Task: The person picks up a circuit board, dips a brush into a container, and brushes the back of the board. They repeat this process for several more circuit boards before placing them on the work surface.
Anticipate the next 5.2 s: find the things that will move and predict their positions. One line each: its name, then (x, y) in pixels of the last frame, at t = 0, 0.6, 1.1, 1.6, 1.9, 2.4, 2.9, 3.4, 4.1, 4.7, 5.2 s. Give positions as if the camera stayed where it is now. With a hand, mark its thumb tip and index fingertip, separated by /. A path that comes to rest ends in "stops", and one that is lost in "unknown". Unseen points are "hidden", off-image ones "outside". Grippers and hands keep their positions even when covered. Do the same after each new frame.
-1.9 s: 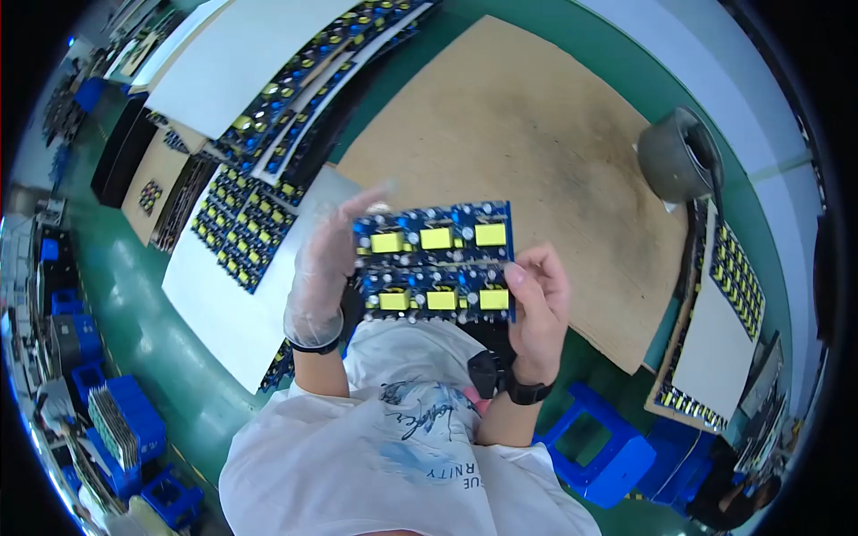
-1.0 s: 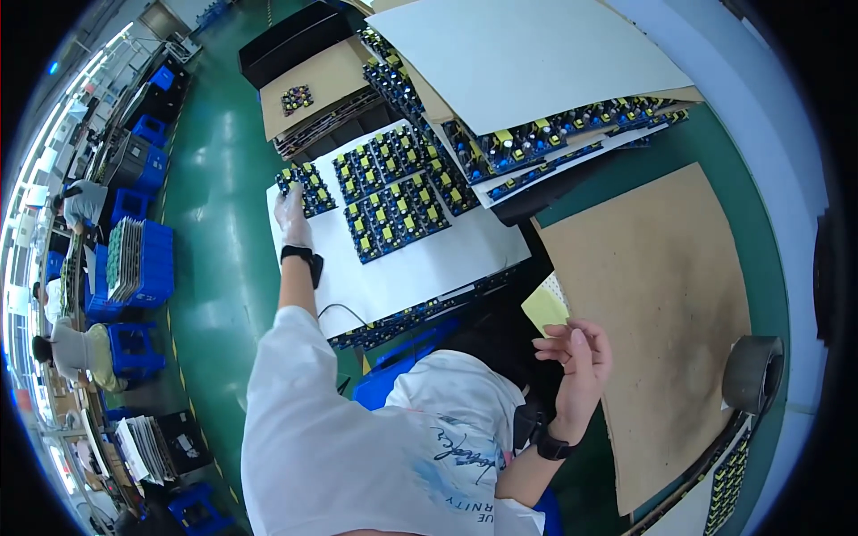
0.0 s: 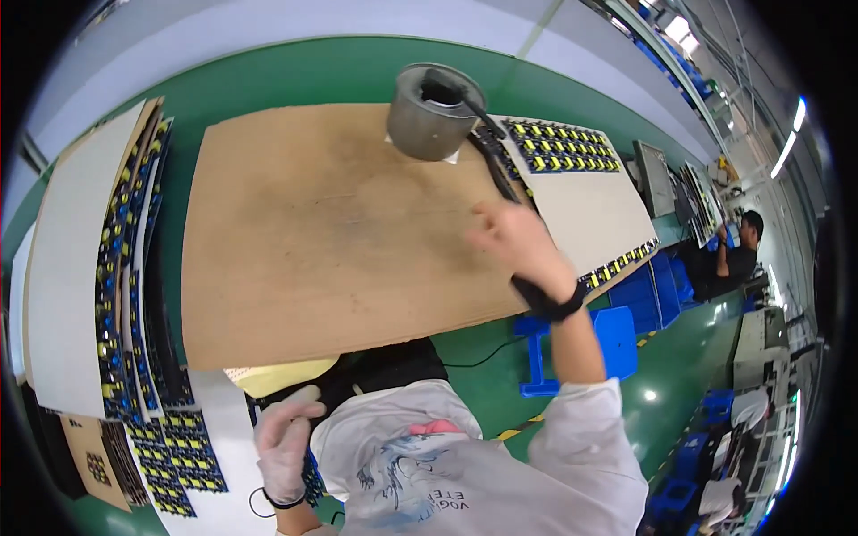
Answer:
black brush: (479, 114) (501, 88) (621, 132) (612, 150) (640, 158) (419, 203) (433, 179) (444, 94) (463, 98) (393, 217) (367, 266)
blue circuit board with yellow components: (602, 153) (602, 153) (602, 153) (597, 167) (616, 165) (453, 221) (437, 308) (444, 320) (354, 252) (358, 255) (350, 253)
left hand: (289, 418)/(297, 404) (352, 316)/(362, 323) (351, 330)/(357, 337) (376, 338)/(379, 350) (367, 339)/(376, 343) (350, 291)/(389, 291) (320, 275)/(387, 279) (388, 306)/(386, 283) (338, 297)/(320, 271) (347, 297)/(333, 278) (335, 298)/(327, 282)
right hand: (472, 238)/(478, 218) (526, 117)/(525, 105) (609, 151)/(612, 163) (612, 168)/(620, 177) (633, 163)/(636, 174) (478, 234)/(486, 214) (471, 204)/(461, 210) (453, 86)/(455, 84) (495, 117)/(488, 103) (438, 258)/(406, 239) (439, 272)/(409, 261)

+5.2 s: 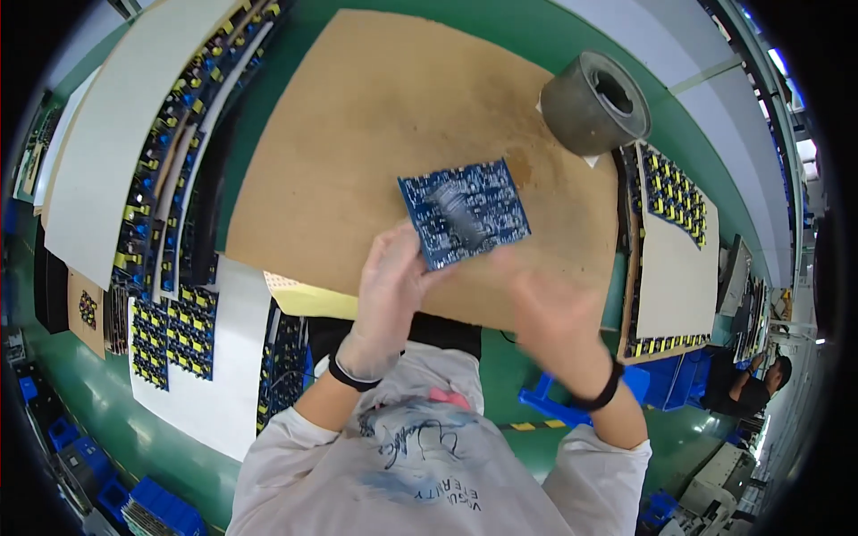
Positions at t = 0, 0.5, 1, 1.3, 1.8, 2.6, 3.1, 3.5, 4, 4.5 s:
black brush: (477, 236) (562, 232) (482, 277) (485, 260) (496, 239) (529, 175) (578, 225) (675, 193) (655, 170) (674, 178)
blue circuit board with yellow components: (464, 212) (471, 214) (466, 209) (465, 208) (458, 210) (472, 207) (466, 205) (421, 167) (411, 160) (405, 161)
left hand: (427, 252)/(423, 229) (421, 242)/(426, 234) (401, 229)/(425, 211) (397, 228)/(425, 211) (396, 235)/(422, 212) (426, 246)/(441, 216) (438, 252)/(427, 220) (380, 207)/(374, 179) (396, 253)/(387, 203) (456, 290)/(464, 261)
right hand: (542, 276)/(521, 251) (571, 286)/(556, 262) (561, 299)/(543, 268) (559, 282)/(540, 253) (557, 280)/(543, 250) (532, 237)/(514, 213) (583, 271)/(576, 244) (676, 207)/(684, 210) (645, 202)/(661, 208) (656, 210)/(665, 216)

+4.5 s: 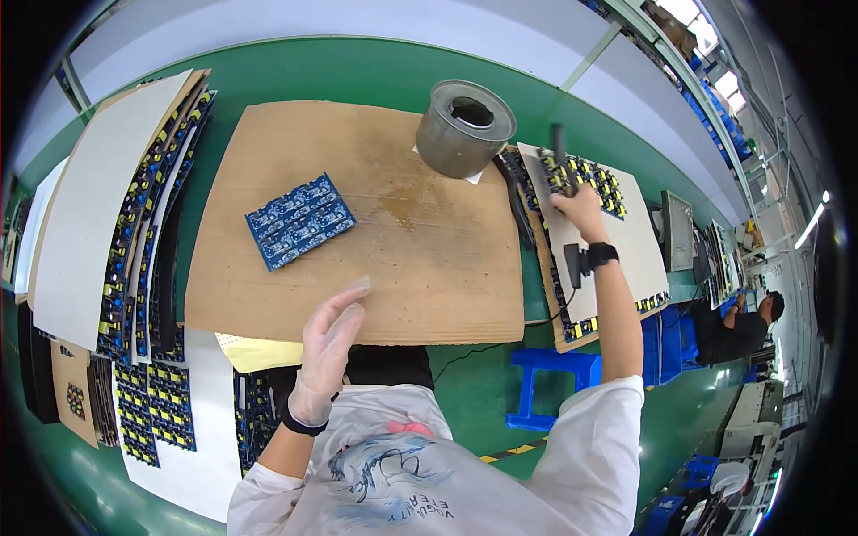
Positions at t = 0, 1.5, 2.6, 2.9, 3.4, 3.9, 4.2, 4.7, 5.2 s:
black brush: (562, 161) (486, 120) (433, 210) (436, 215) (438, 223) (416, 300) (425, 294) (409, 306) (392, 297)
blue circuit board with yellow components: (559, 176) (388, 261) (389, 252) stops
left hand: (358, 314)/(362, 290) (361, 294)/(372, 276) (374, 295)/(374, 270) (375, 295)/(375, 268) (375, 296)/(375, 268) (357, 288)/(371, 267) (350, 285)/(370, 268) (335, 283)/(361, 273) (366, 297)/(370, 269)
right hand: (553, 196)/(565, 198) (514, 136)/(509, 123) (457, 246)/(435, 227) (455, 251)/(436, 235) (461, 260)/(445, 243) (482, 306)/(460, 292) (484, 314)/(460, 299) (474, 303)/(453, 290) (459, 278)/(445, 267)

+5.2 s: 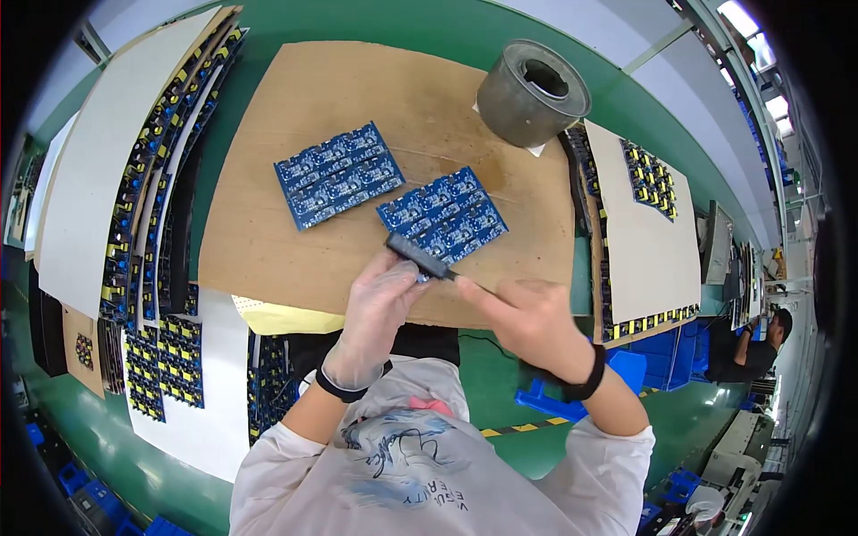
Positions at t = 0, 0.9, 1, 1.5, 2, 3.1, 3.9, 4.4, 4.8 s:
black brush: (441, 271) (530, 220) (510, 234) (592, 196) (670, 160) (612, 186) (558, 72) (571, 95) (566, 108)
blue circuit board with yellow components: (442, 221) (445, 218) (449, 214) (407, 234) (314, 176) (319, 183) stops
blue circuit board with yellow components: (642, 174) (642, 174) (642, 174) (642, 174) (642, 174) (504, 264) (427, 235) (427, 226) (412, 224)
left hand: (412, 268)/(419, 234) (426, 263)/(424, 234) (430, 260)/(426, 231) (378, 274)/(390, 243) (265, 238)/(262, 209) (421, 269)/(454, 259) (389, 254)/(409, 228) (392, 258)/(405, 226) (381, 266)/(387, 230)
right hand: (517, 260)/(505, 246) (555, 254)/(542, 233) (542, 274)/(530, 257) (600, 235)/(599, 210) (662, 187)/(671, 186) (588, 230)/(593, 245) (571, 56)/(587, 59) (588, 112)/(595, 111) (589, 146)/(588, 127)

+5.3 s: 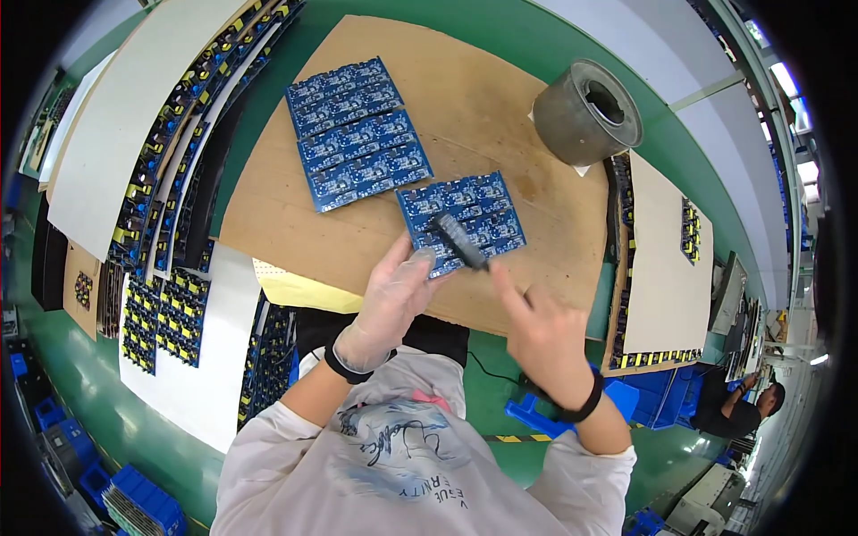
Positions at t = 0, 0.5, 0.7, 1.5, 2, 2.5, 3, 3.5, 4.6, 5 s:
black brush: (476, 259) (490, 201) (536, 187) (551, 228) (565, 235) (542, 208) (664, 204) (681, 220) (648, 117) (592, 98)
blue circuit board with yellow components: (461, 221) (458, 224) (468, 219) (465, 218) (469, 216) (468, 213) (441, 223) (424, 224) (428, 214) (428, 214)
blue circuit board with yellow components: (692, 229) (692, 229) (692, 229) (692, 229) (692, 229) (692, 229) (692, 229) (690, 226) (517, 297) (517, 287)
left hand: (431, 254)/(440, 217) (433, 256)/(442, 220) (434, 259)/(442, 222) (403, 233)/(440, 212) (403, 231)/(437, 217) (437, 253)/(443, 216) (388, 277)/(384, 227) (397, 311)/(402, 248) (491, 283)/(516, 268) (496, 290)/(509, 268)
right hand: (524, 300)/(505, 274) (519, 261)/(500, 227) (542, 234)/(527, 198) (555, 282)/(538, 237) (587, 277)/(575, 241) (571, 246)/(559, 216) (664, 229)/(668, 221) (676, 238)/(684, 236) (657, 145)/(667, 157) (620, 104)/(615, 100)

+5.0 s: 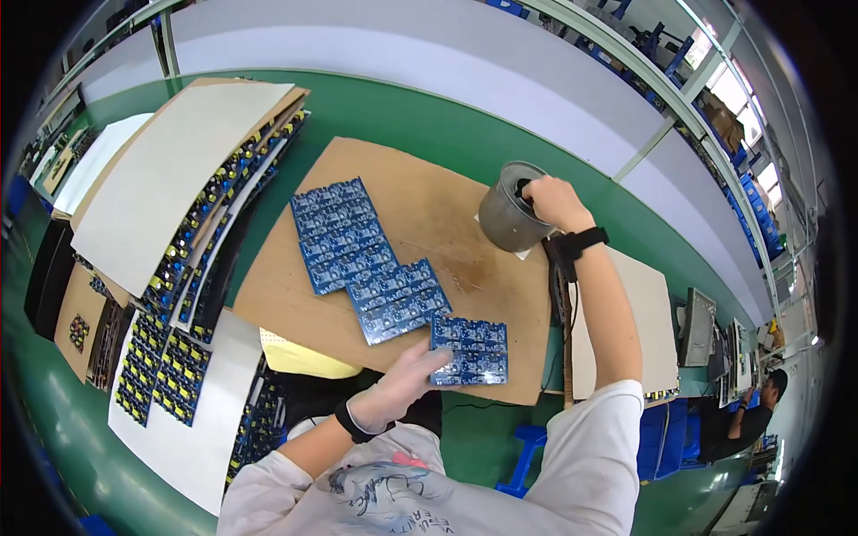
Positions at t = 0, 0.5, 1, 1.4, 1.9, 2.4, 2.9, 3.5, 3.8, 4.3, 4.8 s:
black brush: (526, 194) (556, 203) (483, 324) (464, 339) (469, 378) (529, 359) (547, 341) (616, 319) (595, 340) (496, 207) (388, 237)
blue circuit board with yellow components: (469, 351) (476, 332) (473, 331) (478, 336) (475, 330) (474, 334) (475, 326) (491, 276) (484, 279) stops
off-white cardboard sheet: (641, 322) (641, 322) (641, 322) (641, 322) (641, 322) (641, 322) (641, 322) (641, 322) (621, 321) (527, 148) (252, 178)
left hand: (452, 354)/(463, 340) (456, 347)/(467, 323) (452, 352)/(459, 323) (453, 363)/(456, 333) (446, 338)/(465, 324) (441, 341)/(461, 332) (453, 350)/(460, 328) (480, 310)/(487, 286) (469, 352)/(463, 314) (421, 286)/(448, 262) (221, 252)/(227, 214)
right hand: (548, 194)/(544, 192) (563, 225)/(562, 214) (522, 361)/(508, 342) (510, 367)/(490, 351) (555, 363)/(549, 339) (556, 386)/(552, 358) (553, 376)/(550, 356) (601, 355)/(605, 342) (593, 369)/(597, 361) (515, 283)/(513, 267) (406, 300)/(399, 275)

